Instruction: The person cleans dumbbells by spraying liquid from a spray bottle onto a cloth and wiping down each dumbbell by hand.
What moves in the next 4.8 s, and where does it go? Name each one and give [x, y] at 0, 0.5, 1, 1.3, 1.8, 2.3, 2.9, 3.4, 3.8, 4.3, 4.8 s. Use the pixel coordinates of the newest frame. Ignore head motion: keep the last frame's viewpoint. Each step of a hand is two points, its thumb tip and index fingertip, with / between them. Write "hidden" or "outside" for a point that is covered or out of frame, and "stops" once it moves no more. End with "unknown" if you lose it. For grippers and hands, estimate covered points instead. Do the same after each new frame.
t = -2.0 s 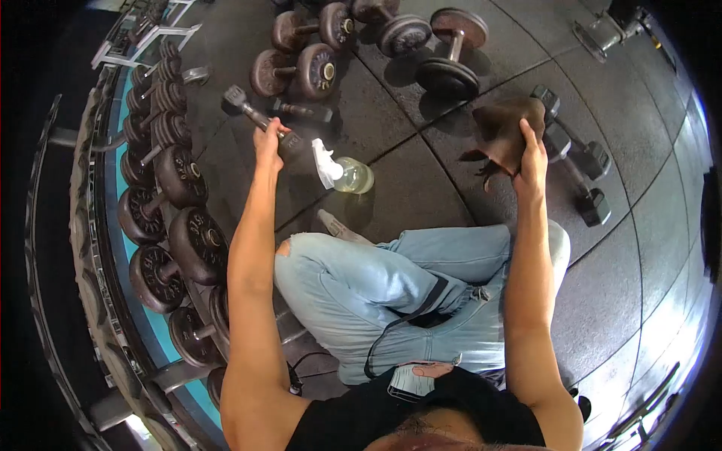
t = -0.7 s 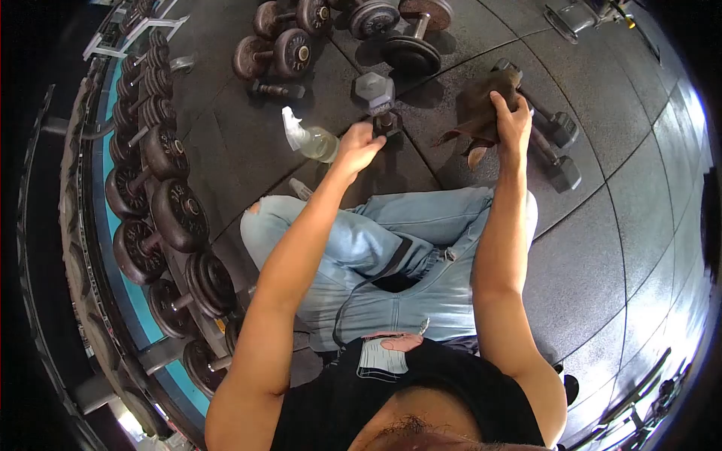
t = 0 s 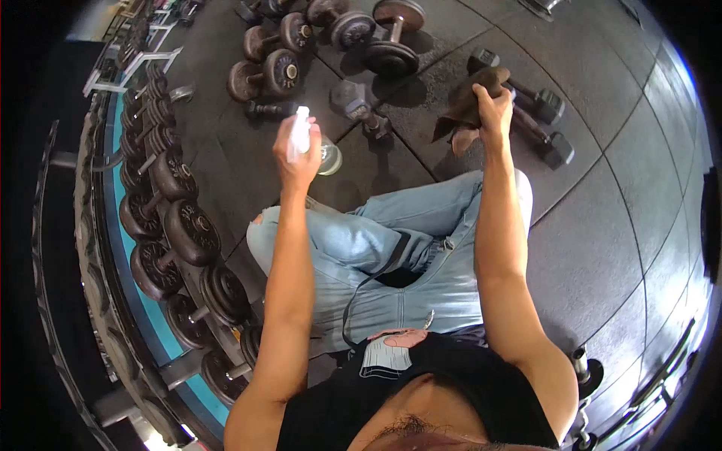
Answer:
clear spray bottle with white trigger: [317, 149] [336, 165] [315, 150] [295, 130] [298, 141] stops
brown cloth: [469, 104] [466, 104] [452, 87] [322, 96] [346, 119] [334, 94] [359, 108] [346, 111] [333, 107] [361, 95] [403, 108]
left hand: [312, 126]/[310, 116] [348, 129]/[342, 117] [310, 118]/[305, 121] [305, 122]/[286, 118] [381, 136]/[366, 114] [372, 118]/[368, 104] [380, 126]/[372, 110] [379, 115]/[373, 97] [384, 125]/[380, 119] [378, 124]/[372, 120] [287, 120]/[266, 107]
right hand: [475, 86]/[495, 86] [476, 83]/[490, 84] [465, 63]/[464, 60] [319, 118]/[317, 89] [314, 103]/[323, 86] [327, 89]/[323, 75] [330, 117]/[337, 104] [333, 113]/[362, 83] [332, 117]/[326, 95] [361, 84]/[361, 72] [401, 106]/[398, 96]

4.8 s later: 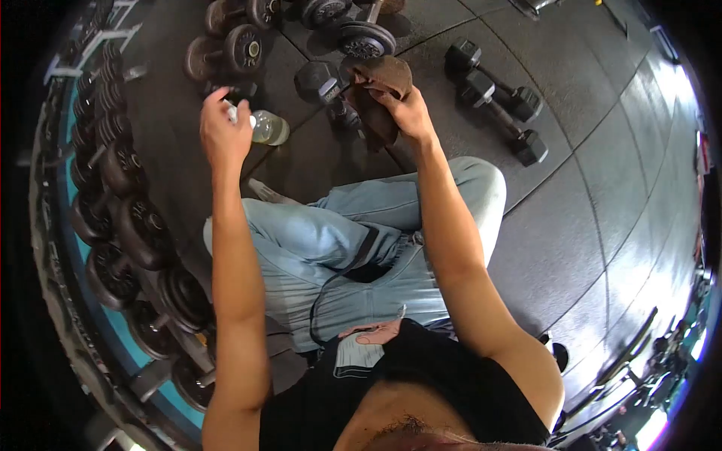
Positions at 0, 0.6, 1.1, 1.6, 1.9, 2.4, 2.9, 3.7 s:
clear spray bottle with white trigger: [259, 125] [293, 142] [320, 158] [290, 125] [283, 119] stops
brown cloth: [379, 96] [375, 86] [371, 90] [351, 89] [343, 91] [352, 102] [332, 91] [341, 98]
small black hex dumbbell with chrome handle: [332, 97] [332, 97] [332, 97] [332, 97] [332, 97] [340, 87] [349, 90] [365, 96]
left hand: [249, 104]/[225, 89] [298, 124]/[299, 112] [334, 126]/[328, 130] [289, 107]/[276, 102] [271, 122]/[241, 113] [333, 81]/[333, 49] [346, 88]/[344, 56] [350, 101]/[362, 68]
right hand: [377, 93]/[374, 82] [393, 64]/[377, 63] [384, 62]/[360, 59] [343, 108]/[336, 94] [338, 111]/[334, 91] [363, 123]/[351, 103] [313, 101]/[321, 81] [326, 119]/[317, 101]

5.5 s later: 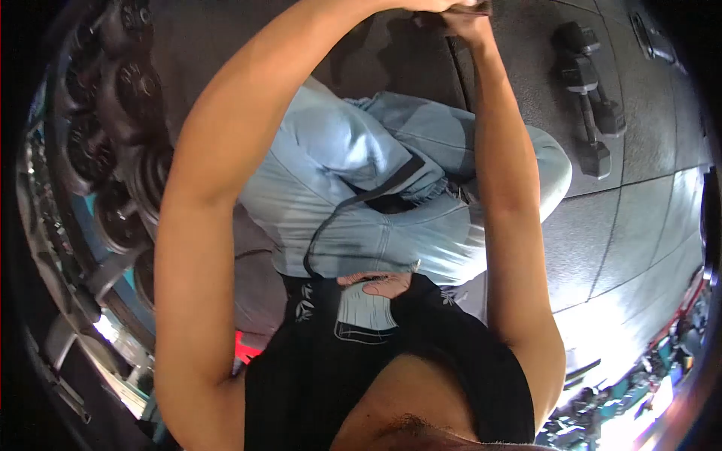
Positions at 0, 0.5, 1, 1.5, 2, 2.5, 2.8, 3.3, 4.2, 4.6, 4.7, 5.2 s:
clear spray bottle with white trigger: outside outside outside outside outside [379, 16] [378, 27] outside outside stops
brown cloth: [469, 9] [478, 19] [489, 31] [500, 45] [500, 25] [503, 11] [509, 13] outside outside outside outside outside
small black hex dumbbell with chrome handle: [442, 11] [452, 11] [464, 12] [474, 13] [463, 1] outside outside outside outside [476, 4] outside [433, 22]

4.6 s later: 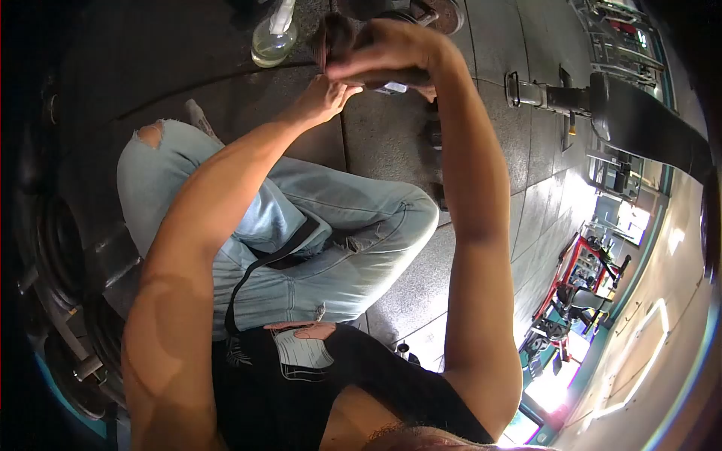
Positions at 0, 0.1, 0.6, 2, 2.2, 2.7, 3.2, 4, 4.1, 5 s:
brown cloth: [355, 54] [377, 50] [364, 69] [396, 63] [472, 143] [506, 196] [517, 187] hidden hidden hidden
small black hex dumbbell with chrome handle: [381, 82] [377, 78] [339, 92] hidden [344, 60] [445, 125] [468, 127] [445, 124] stops
small black hex dumbbell with chrome handle: outside outside outside outside outside outside outside outside outside [396, 26]
left hand: [351, 94]/[359, 77] [356, 91]/[358, 77] [347, 88]/[358, 73] [335, 85]/[344, 60] [328, 83]/[334, 68] [439, 132]/[432, 117] [448, 136]/[455, 123] outside outside [381, 25]/[388, 6]
right hand: [340, 69]/[353, 58] [357, 35]/[355, 47] [331, 83]/[391, 44] [431, 58]/[411, 44] [513, 155]/[498, 125] [527, 223]/[529, 199] [514, 183]/[527, 179] unknown

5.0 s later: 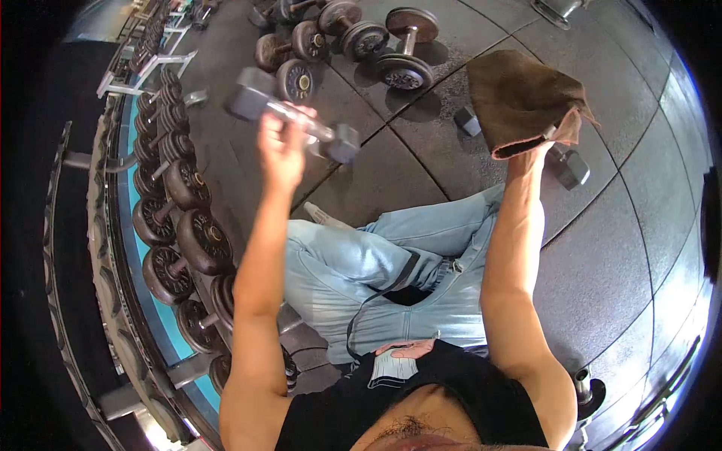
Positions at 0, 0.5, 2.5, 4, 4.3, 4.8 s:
clear spray bottle with white trigger: [317, 144] [317, 144] [299, 141] [293, 142] stops
brown cloth: hidden hidden [331, 106] [351, 127] [365, 107] [339, 126]
small black hex dumbbell with chrome handle: [294, 117] [372, 138] [349, 157] [362, 142] [368, 144] [377, 147]
left hand: [301, 118]/[294, 107] [384, 143]/[373, 140] [296, 120]/[288, 120] [396, 142]/[386, 138] [397, 145]/[386, 134] [391, 144]/[388, 141]

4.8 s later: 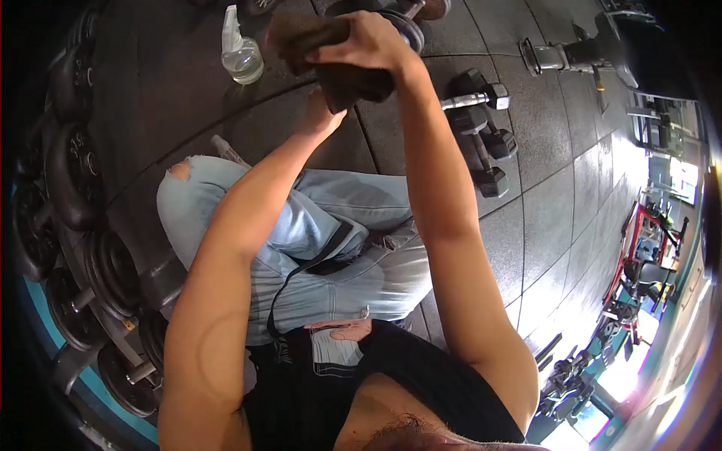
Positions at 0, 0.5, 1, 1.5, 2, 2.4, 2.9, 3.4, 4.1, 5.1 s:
clear spray bottle with white trigger: [240, 55] [240, 55] [240, 55] [240, 55] [240, 55] [267, 68] [337, 133] [287, 79] [343, 45] [343, 45]
brown cloth: [333, 59] [385, 68] [340, 77] [366, 77] [397, 76] [405, 78] [399, 80] [391, 79] [360, 77] [358, 75]
small black hex dumbbell with chrome handle: [336, 96] [325, 62] [328, 59] [367, 69] [362, 78] [362, 78] [362, 78] [362, 78] [354, 78] [334, 82]
left hand: [345, 97]/[342, 93] [345, 93]/[337, 82] [337, 44]/[318, 18] [386, 79]/[375, 34] [260, 55]/[218, 53] [267, 54]/[273, 34] [339, 116]/[342, 110] [287, 65]/[284, 42] [376, 107]/[413, 76] [367, 95]/[365, 58]
right hand: [323, 52]/[331, 35] [419, 61]/[393, 55] [345, 81]/[341, 70] [384, 69]/[362, 79] [434, 76]/[403, 64] [428, 77]/[408, 71] [427, 77]/[407, 70] [400, 85]/[383, 68] [339, 94]/[353, 69] [340, 85]/[356, 73]

